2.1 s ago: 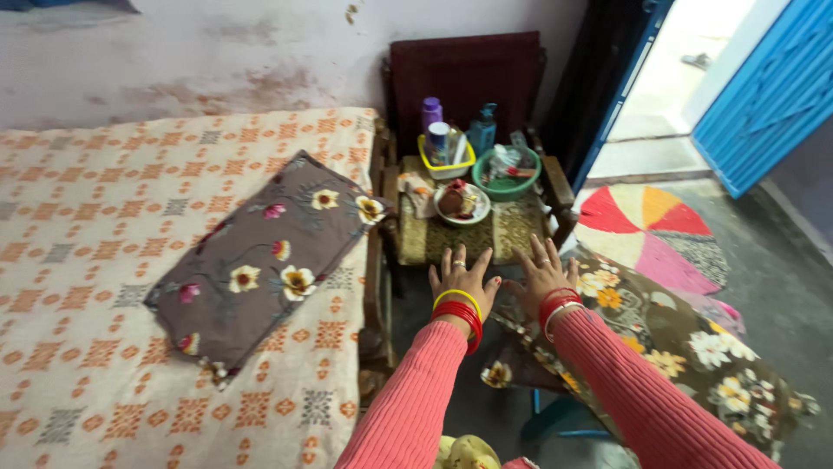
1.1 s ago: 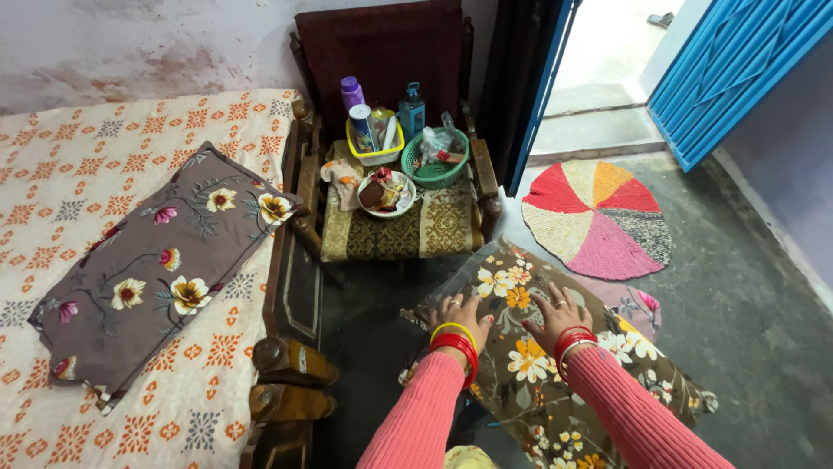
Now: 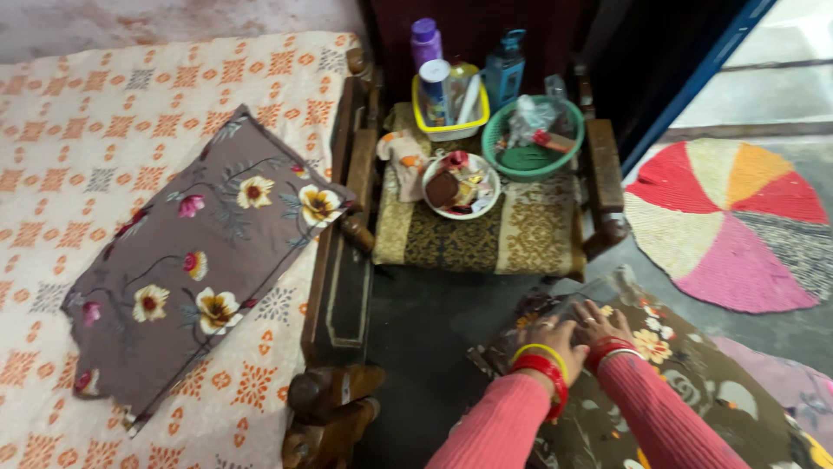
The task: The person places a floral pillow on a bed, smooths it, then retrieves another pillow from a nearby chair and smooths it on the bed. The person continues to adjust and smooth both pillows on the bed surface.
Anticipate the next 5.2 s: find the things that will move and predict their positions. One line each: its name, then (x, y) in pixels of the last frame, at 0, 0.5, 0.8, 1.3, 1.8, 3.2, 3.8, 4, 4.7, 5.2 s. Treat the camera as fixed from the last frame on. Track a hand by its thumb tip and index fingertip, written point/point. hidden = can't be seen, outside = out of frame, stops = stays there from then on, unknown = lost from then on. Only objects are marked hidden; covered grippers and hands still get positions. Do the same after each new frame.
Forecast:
olive green floral pillow: (638, 391) (622, 388) (623, 371) (784, 448) outside outside outside outside outside outside
left hand: (586, 349)/(570, 321) (593, 360)/(577, 337) (636, 405)/(611, 376) (785, 461)/(719, 429) unknown
right hand: (576, 347)/(567, 317) (600, 360)/(609, 352) (628, 358)/(647, 361) outside outside outside/(64, 352) (14, 464)/(85, 417) (1, 457)/(77, 412) (100, 366)/(90, 331) (89, 365)/(94, 286)

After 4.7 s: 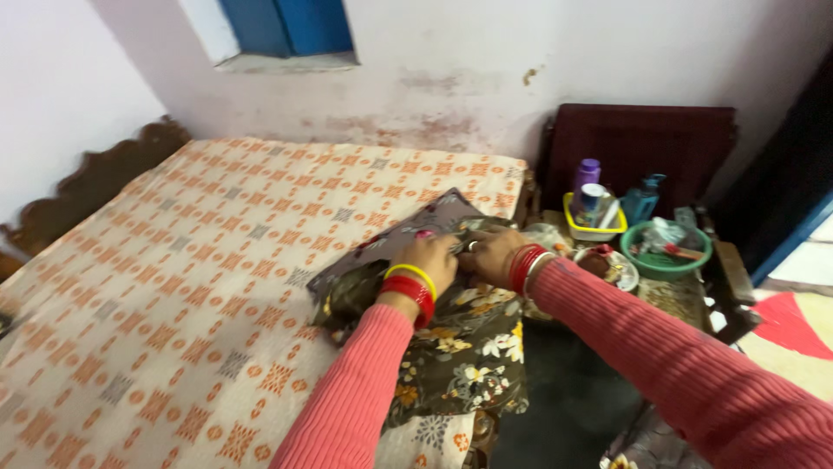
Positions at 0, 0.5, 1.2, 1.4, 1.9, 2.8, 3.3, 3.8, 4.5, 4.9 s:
olive green floral pillow: (442, 326) (442, 321) (438, 313) (436, 316) (434, 317) (435, 325) (442, 316) (440, 316) (436, 308) (441, 318)
left hand: (457, 250)/(461, 237) (440, 240)/(449, 228) (437, 233)/(443, 220) (434, 235)/(440, 220) (452, 239)/(438, 226) (501, 247)/(470, 204) (482, 225)/(482, 210) (510, 203)/(541, 170) (445, 209)/(453, 198) (458, 214)/(462, 204)
right hand: (473, 278)/(468, 261) (495, 266)/(501, 232) (516, 228)/(522, 222) (519, 243)/(533, 246) (510, 209)/(519, 214) (495, 220)/(502, 226) (496, 218)/(501, 220) (506, 231)/(502, 217) (529, 220)/(530, 202) (482, 312)/(470, 258)

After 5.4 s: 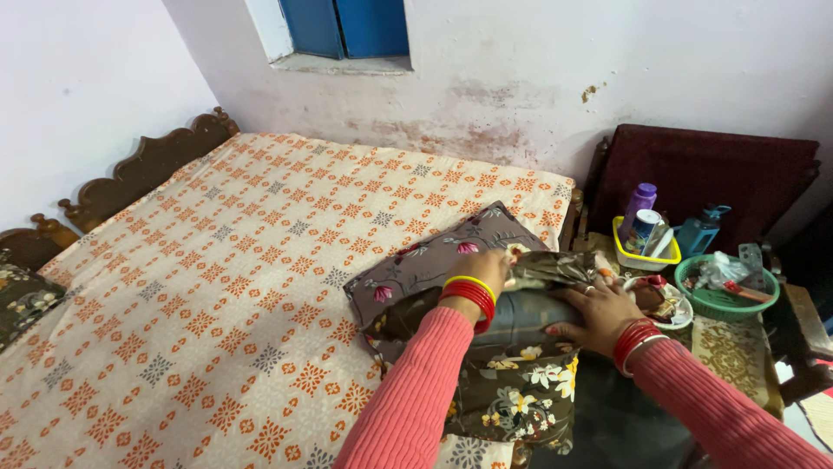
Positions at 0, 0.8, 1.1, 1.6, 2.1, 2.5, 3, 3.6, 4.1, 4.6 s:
olive green floral pillow: (501, 352) (492, 361) (493, 355) (504, 346) (477, 328) (485, 346) (472, 344) (474, 358) (455, 358) (436, 332)
left hand: (517, 250)/(511, 257) (494, 280)/(492, 277) (510, 289)/(497, 268) (515, 250)/(519, 226) (464, 177)/(478, 141) (471, 232)/(483, 200) (469, 262)/(468, 247) (496, 313)/(463, 310) (455, 285)/(442, 301) (438, 320)/(438, 298)
right hand: (550, 332)/(558, 283) (575, 336)/(597, 279) (580, 345)/(588, 317) (582, 294)/(586, 287) (533, 236)/(537, 230) (510, 251)/(528, 222) (527, 225)/(522, 225) (540, 257)/(531, 248) (518, 321)/(521, 278) (487, 333)/(490, 302)

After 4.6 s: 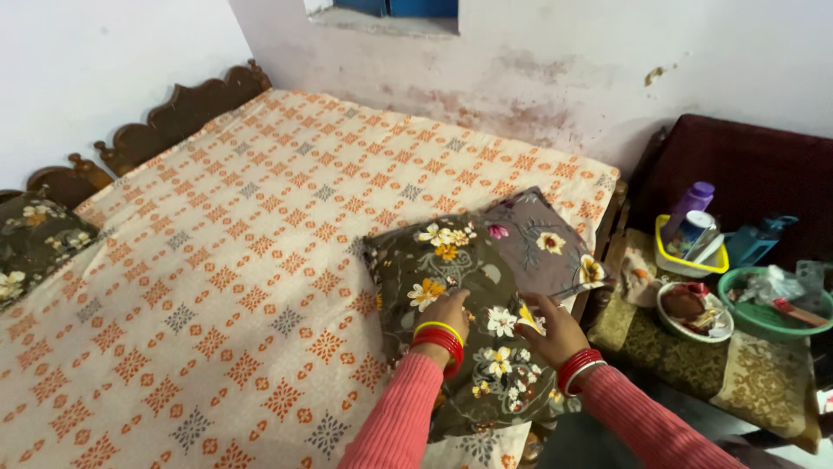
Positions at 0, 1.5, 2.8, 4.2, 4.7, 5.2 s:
olive green floral pillow: (462, 319) (457, 304) (453, 310) (501, 296) (500, 306) (481, 351)
left hand: (467, 308)/(469, 285) (411, 348)/(396, 373) (485, 266)/(461, 206) (442, 234)/(418, 202) (500, 246)/(484, 246) (448, 314)/(437, 318)
right hand: (517, 327)/(522, 295) (554, 323)/(564, 349) (509, 196)/(510, 226) (472, 224)/(483, 229) (515, 219)/(521, 222) (456, 300)/(472, 310)

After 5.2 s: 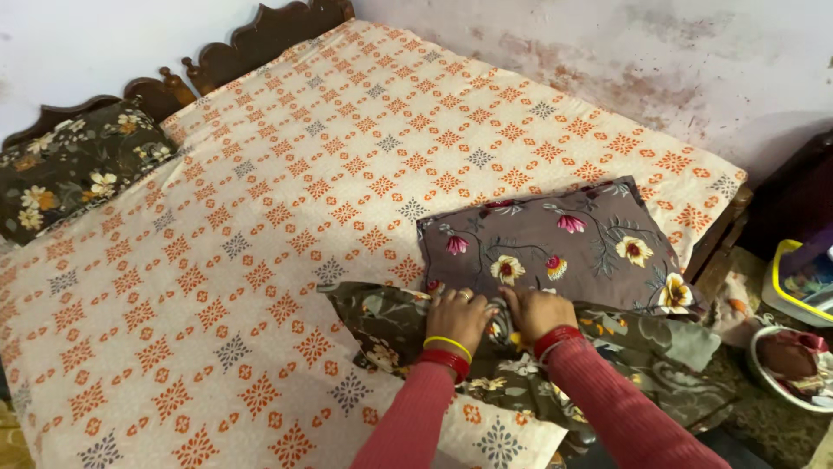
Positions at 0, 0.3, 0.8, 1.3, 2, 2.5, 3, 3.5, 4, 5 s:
olive green floral pillow: (521, 358) (525, 360) (513, 355) (504, 340) (517, 350) (528, 333) (524, 299) (557, 276) (599, 224) (566, 318)
left hand: (493, 311)/(480, 311) (498, 337)/(486, 333) (474, 321)/(465, 318) (605, 364)/(595, 351) (556, 280)/(542, 282) (548, 228)/(550, 227) (442, 125)/(452, 132) (439, 75)/(458, 72) (390, 36)/(423, 42) (483, 224)/(496, 206)
right hand: (505, 296)/(521, 309) (500, 327)/(511, 331) (627, 357)/(645, 320) (611, 377)/(625, 357) (610, 333)/(609, 331) (598, 282)/(593, 287) (592, 392)/(625, 329) (660, 336)/(689, 278) outside (746, 295)/(738, 300)

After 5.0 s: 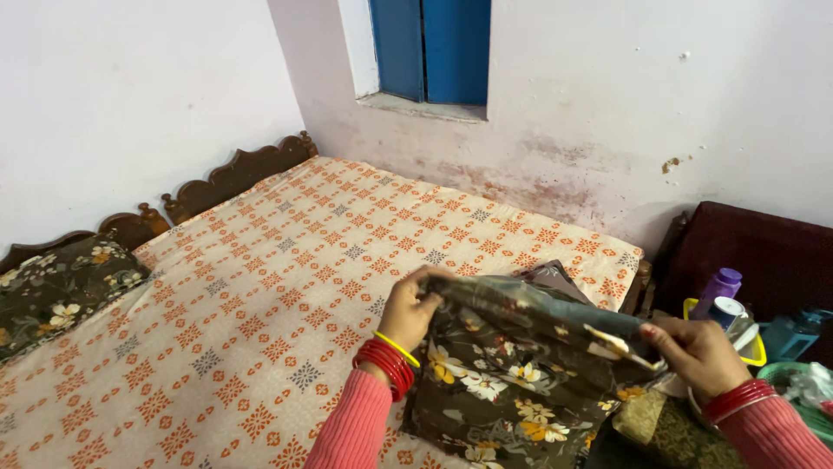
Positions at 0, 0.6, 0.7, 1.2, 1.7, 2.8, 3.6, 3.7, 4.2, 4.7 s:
olive green floral pillow: (521, 371) (517, 384) (523, 382) (524, 384) (523, 385) (532, 384) (537, 393) (536, 397) (538, 403) (540, 416)
left hand: (444, 300)/(451, 284) (442, 320)/(448, 318) (447, 301)/(455, 295) (477, 281)/(472, 271) (488, 295)/(473, 291) (467, 383)/(466, 370) (494, 317)/(487, 323) (489, 311)/(487, 320) (488, 312)/(483, 326) (483, 336)/(474, 344)
right hand: (643, 334)/(642, 340) (527, 327)/(516, 287) (530, 322)/(517, 296) (530, 313)/(515, 310) (509, 327)/(500, 324) (549, 356)/(541, 353) (551, 376)/(541, 365) (546, 374)/(534, 355) (511, 355)/(507, 342) (522, 346)/(516, 345)

